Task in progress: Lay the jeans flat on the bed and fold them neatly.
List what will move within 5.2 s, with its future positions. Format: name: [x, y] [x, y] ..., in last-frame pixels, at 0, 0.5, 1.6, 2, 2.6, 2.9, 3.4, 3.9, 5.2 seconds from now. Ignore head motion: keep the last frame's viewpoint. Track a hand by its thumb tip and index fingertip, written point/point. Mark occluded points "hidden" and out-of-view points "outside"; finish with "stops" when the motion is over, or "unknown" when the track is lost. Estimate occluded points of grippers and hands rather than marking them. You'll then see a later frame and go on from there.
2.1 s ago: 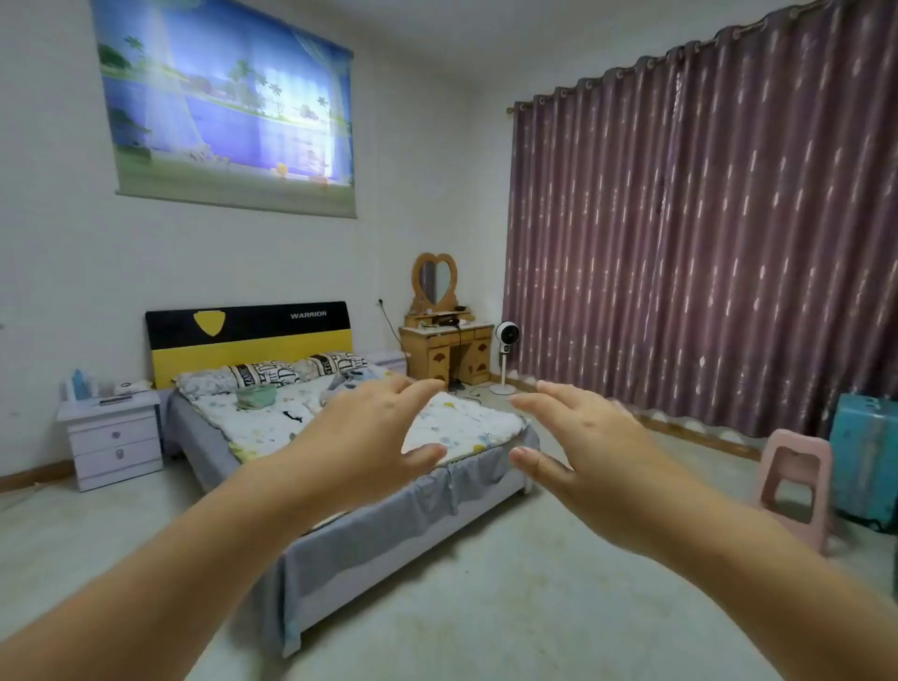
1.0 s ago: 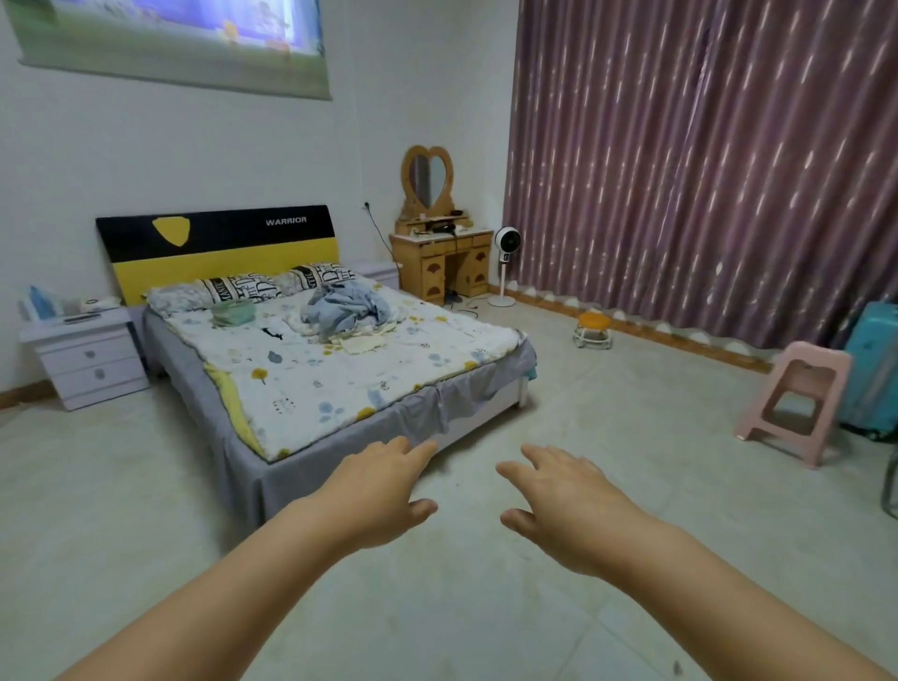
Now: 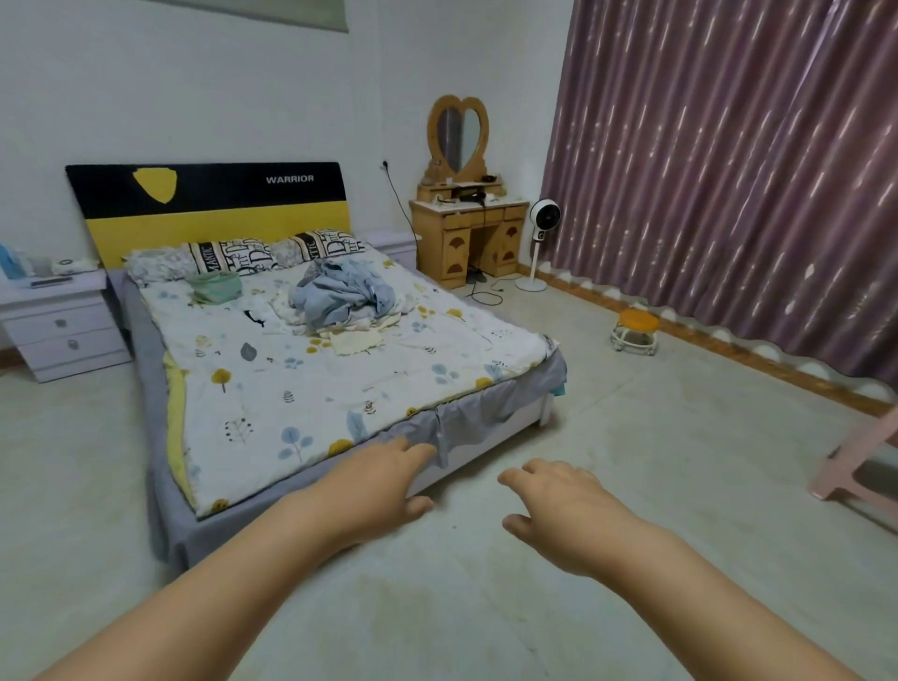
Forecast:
light blue jeans: [342, 292] [342, 292] [342, 292] [342, 292] [342, 292] [342, 292] [346, 288] [344, 306] [353, 239]
left hand: [435, 492]/[436, 446] [493, 383]/[489, 360] [410, 296]/[403, 286] [410, 266]/[403, 261] [370, 263]/[363, 259] [362, 265]/[356, 262] [353, 270]/[348, 267] [356, 288]/[349, 292] [306, 185]/[307, 185]
right hand: [499, 503]/[500, 470] [533, 371]/[525, 360] [437, 293]/[433, 292] [434, 261]/[430, 260] [394, 258]/[392, 260] [389, 260]/[387, 264] [372, 271]/[366, 269] [358, 282]/[352, 274] [399, 190]/[395, 193]

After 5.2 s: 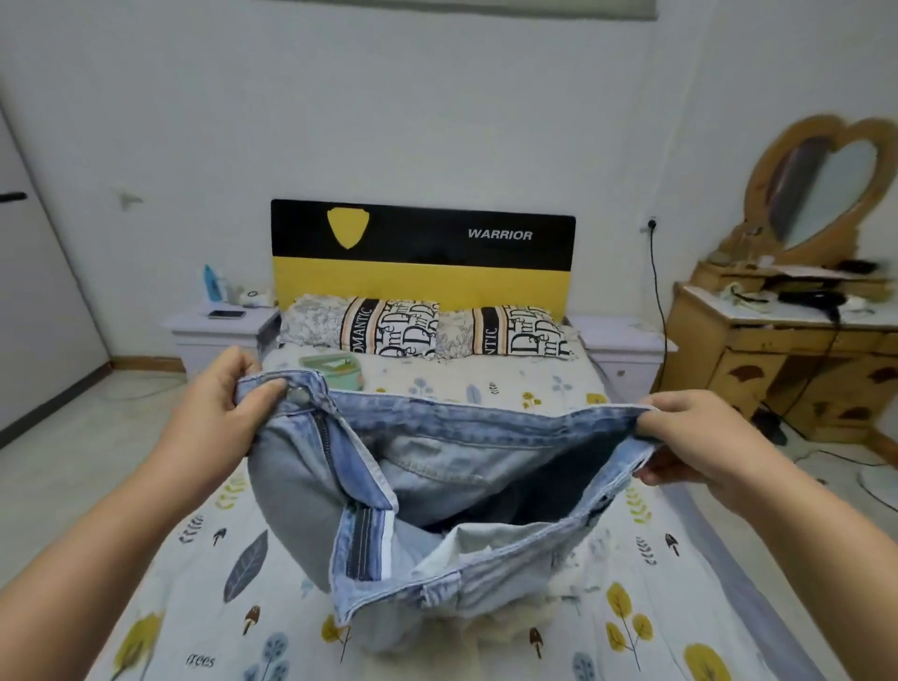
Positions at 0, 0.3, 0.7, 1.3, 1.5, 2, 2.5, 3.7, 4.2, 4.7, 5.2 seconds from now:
light blue jeans: [442, 506] [437, 559] [440, 577] [421, 558] [403, 548] [410, 563] [402, 602] outside outside outside outside
left hand: [283, 378]/[259, 394] [337, 476]/[351, 443] [416, 523]/[404, 471] [324, 350]/[322, 357] [257, 329]/[242, 336] [228, 428]/[243, 442] [282, 500]/[300, 503] [652, 426]/[663, 432] [695, 587]/[706, 589] [706, 599]/[715, 597] outside/[711, 669]
right hand: [639, 429]/[619, 436] [602, 396]/[583, 403] [527, 357]/[506, 372] [585, 494]/[576, 482] [616, 538]/[599, 546] [659, 447]/[642, 452] [662, 505]/[641, 491] outside outside outside outside

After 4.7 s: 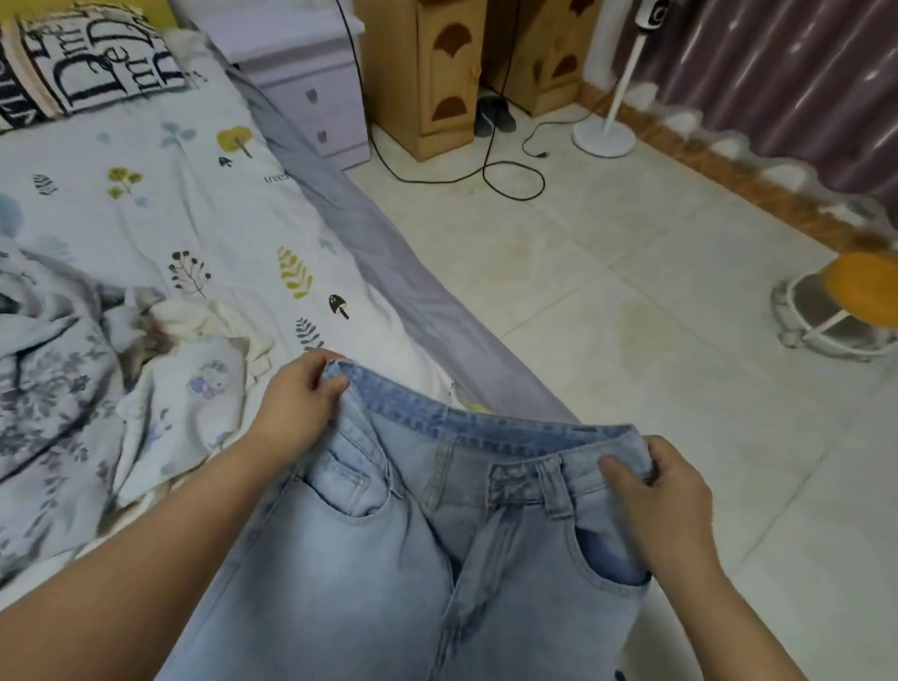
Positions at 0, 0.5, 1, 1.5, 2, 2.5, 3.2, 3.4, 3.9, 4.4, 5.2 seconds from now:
light blue jeans: [428, 562] [430, 583] [425, 584] [432, 590] [417, 577] [406, 556] [425, 538] [418, 551] [406, 592] [406, 592] [297, 633]
left hand: [340, 378]/[351, 368] [412, 464]/[398, 440] [397, 432]/[418, 430] [450, 459]/[450, 451] [342, 417]/[334, 427] [301, 379]/[298, 383] [350, 351]/[337, 352] [419, 418]/[388, 377] [387, 487]/[386, 480] outside outside
right hand: [607, 457]/[611, 465] [499, 490]/[500, 445] [513, 473]/[518, 479] [489, 453]/[491, 449] [461, 437]/[478, 439] [487, 397]/[504, 402] [608, 413]/[624, 397] [522, 442]/[552, 400] [463, 485]/[459, 467] outside outside

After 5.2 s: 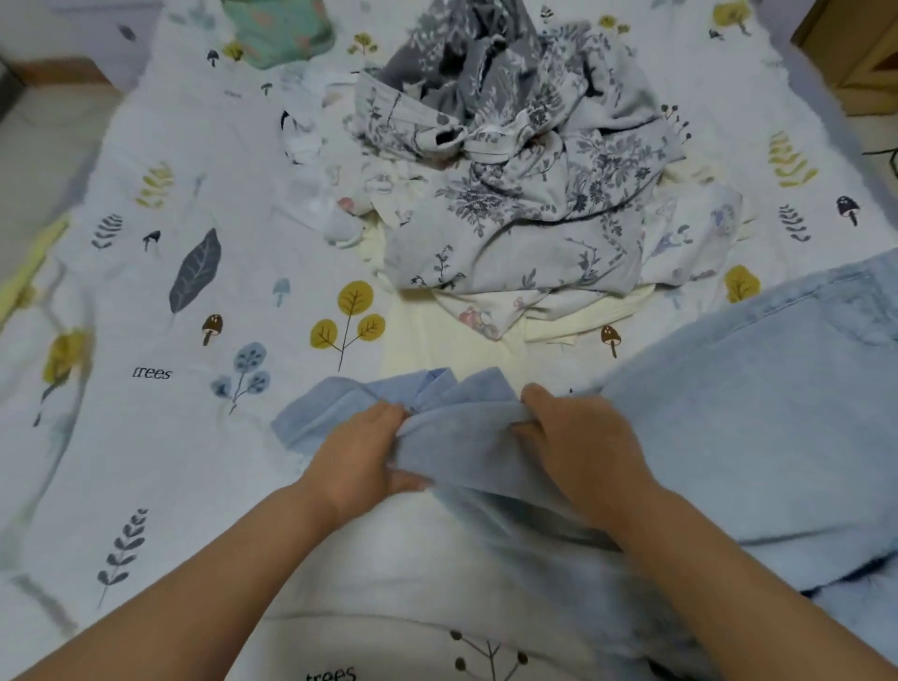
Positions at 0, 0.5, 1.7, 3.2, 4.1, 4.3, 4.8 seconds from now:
light blue jeans: [702, 463] [589, 437] [588, 470] [599, 427] [758, 524] [799, 544] [722, 548]
left hand: [428, 474]/[412, 432] [329, 271]/[317, 248] [222, 502]/[197, 517] [421, 444]/[421, 397] [575, 654]/[607, 596] [584, 562]/[598, 567] [494, 552]/[483, 538]
right hand: [522, 435]/[533, 428] [632, 238]/[659, 258] [389, 614]/[402, 591] [506, 453]/[501, 411] outside outside [814, 520]/[845, 565]

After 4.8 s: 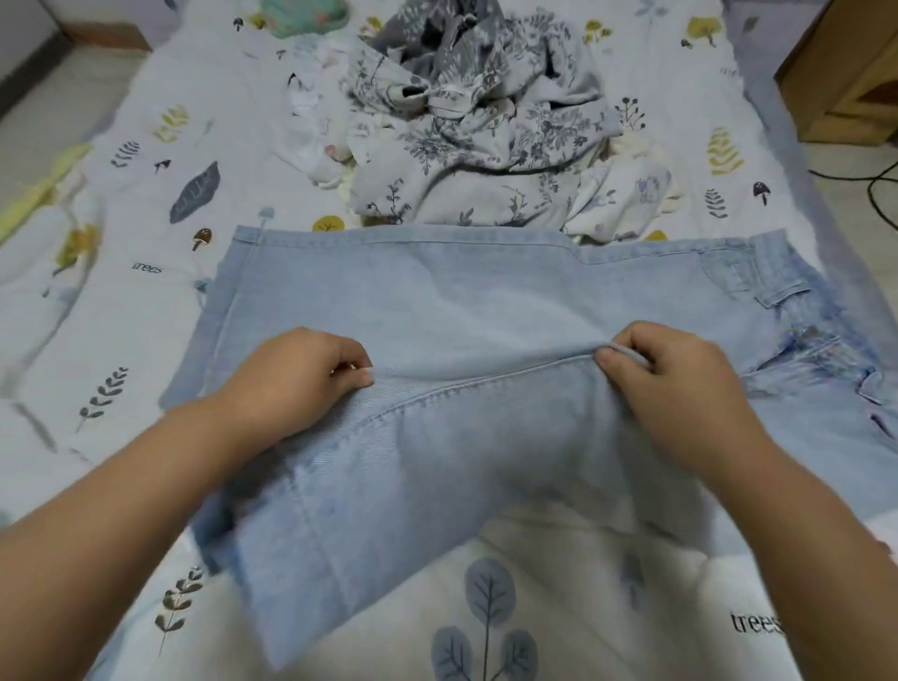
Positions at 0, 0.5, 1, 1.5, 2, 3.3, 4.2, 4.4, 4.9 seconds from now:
light blue jeans: [547, 386] [515, 382] [512, 374] [510, 379] [493, 383] [474, 399] [494, 396] stops
left hand: [374, 372]/[372, 369] [342, 511]/[326, 466] [267, 284]/[265, 294] [312, 421]/[272, 436] [223, 434]/[217, 407] [244, 363]/[227, 374] [330, 427]/[342, 417] [416, 437]/[431, 423] [670, 470]/[670, 456]
right hand: [597, 348]/[611, 376] [499, 424]/[529, 401] [590, 307]/[600, 318] [417, 547]/[420, 509] [381, 553]/[368, 530] [373, 350]/[378, 364] [412, 455]/[417, 450] [504, 465]/[501, 455] [810, 489]/[772, 440]

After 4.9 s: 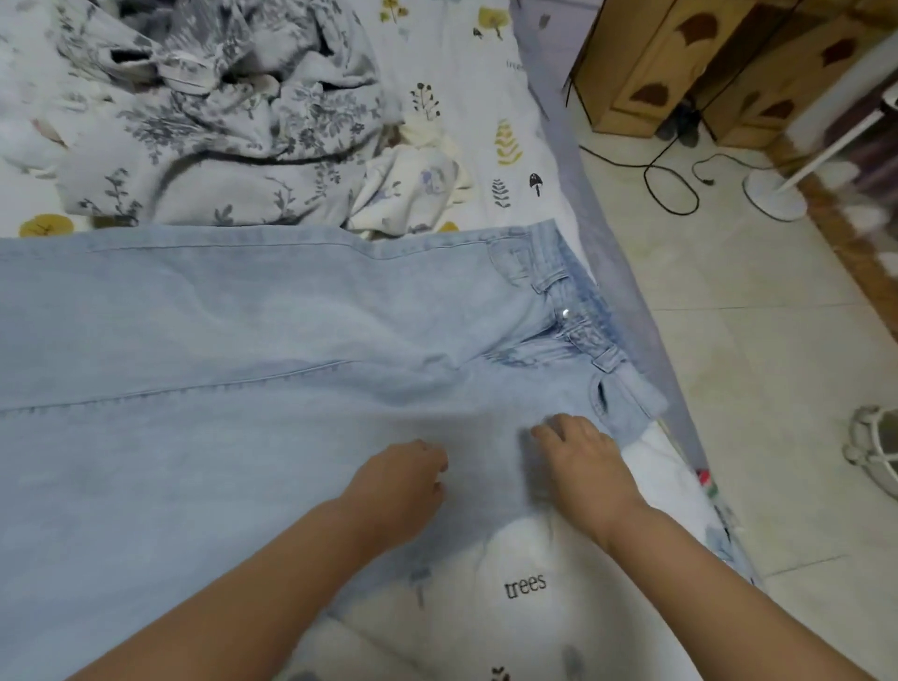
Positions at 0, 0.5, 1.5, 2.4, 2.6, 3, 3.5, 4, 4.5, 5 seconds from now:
light blue jeans: [309, 400] [348, 393] [367, 341] [374, 343] [421, 335] [433, 362] [417, 359] [334, 367] [242, 353] [171, 329]
left hand: [438, 469]/[446, 452] [493, 515]/[477, 466] [363, 228]/[350, 239] [362, 243]/[340, 243] [395, 240]/[388, 246] [450, 326]/[459, 288] [421, 343]/[411, 346] [235, 409]/[237, 376] [175, 358]/[155, 351] outside
right hand: [554, 460]/[529, 419] [584, 449]/[562, 409] [559, 211]/[574, 205] [554, 251]/[579, 266] [614, 267]/[646, 286] [625, 320]/[649, 300] [543, 345]/[539, 339] [379, 367]/[368, 353] [239, 368]/[224, 364] [215, 240]/[220, 252]

